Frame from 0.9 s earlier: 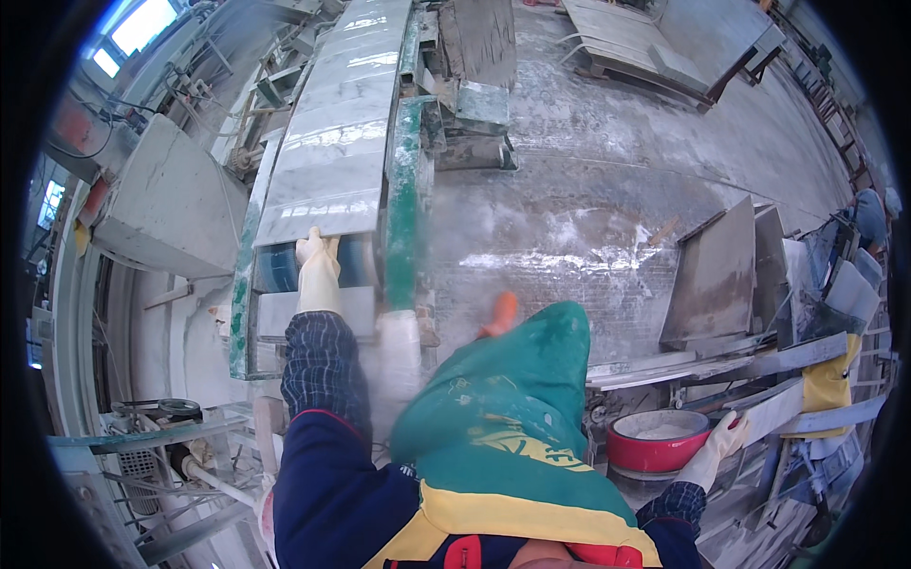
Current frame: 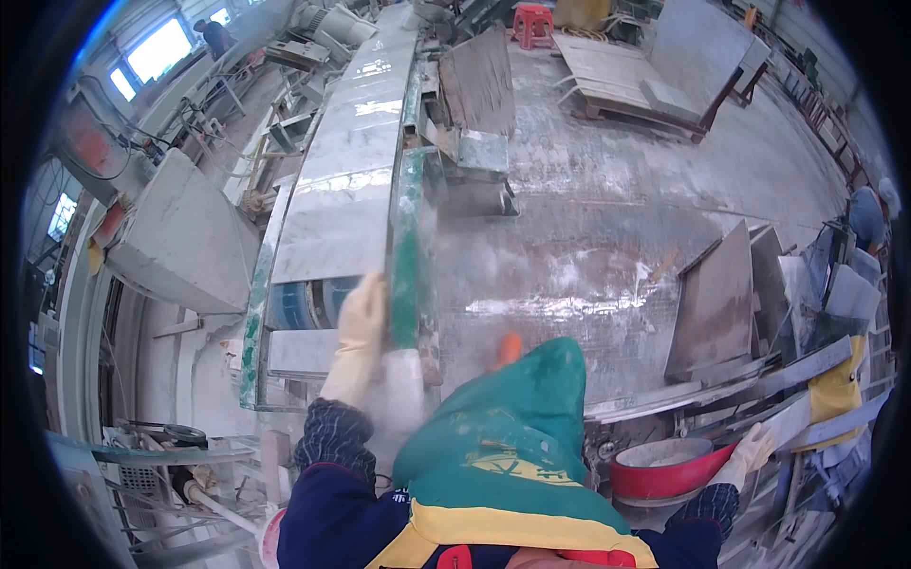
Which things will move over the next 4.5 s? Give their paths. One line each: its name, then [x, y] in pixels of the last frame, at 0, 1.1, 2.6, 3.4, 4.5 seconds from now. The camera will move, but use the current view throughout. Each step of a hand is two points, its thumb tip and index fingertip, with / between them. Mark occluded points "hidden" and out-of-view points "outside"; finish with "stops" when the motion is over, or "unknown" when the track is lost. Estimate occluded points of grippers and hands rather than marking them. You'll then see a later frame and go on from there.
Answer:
left hand: [376, 290]/[372, 273] [437, 281]/[445, 275] [444, 282]/[450, 276] stops
right hand: [757, 426]/[769, 429] [747, 428]/[758, 431] [740, 434]/[750, 435] [740, 432]/[755, 432] [727, 439]/[743, 445]

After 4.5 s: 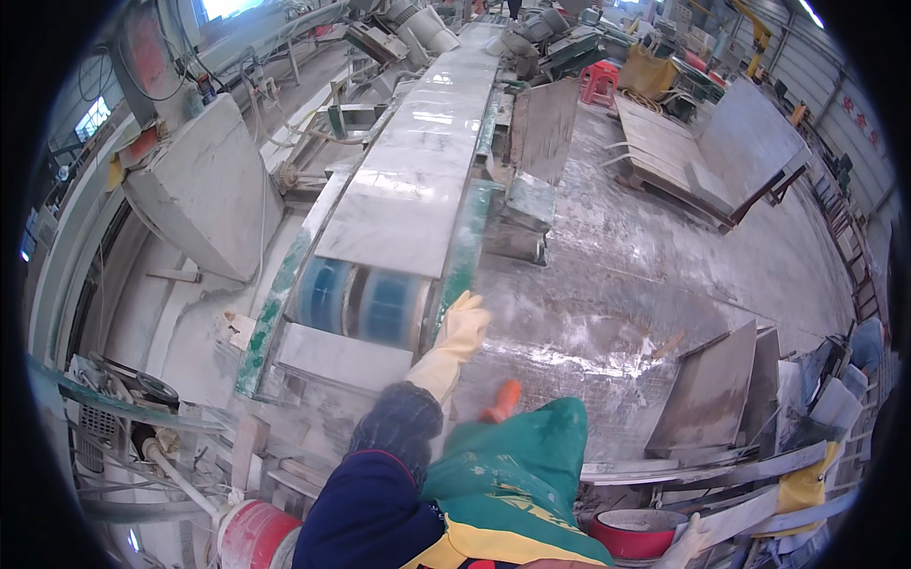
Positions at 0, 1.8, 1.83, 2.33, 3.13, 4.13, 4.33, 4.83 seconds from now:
white rectangular marble tile: [344, 357] [369, 282] [369, 283] [366, 269] [372, 270] [386, 265] stops
left hand: [482, 324]/[486, 323] [360, 285]/[359, 282] [360, 285]/[358, 281] [358, 273]/[354, 273] [362, 287]/[366, 300] [461, 309]/[474, 293] [461, 310]/[471, 297] [462, 314]/[472, 302]
right hand: [698, 516]/[710, 523] [691, 422]/[701, 405] [699, 434]/[709, 420] [699, 484]/[708, 475] [714, 481]/[723, 473] [724, 506]/[730, 516] stops

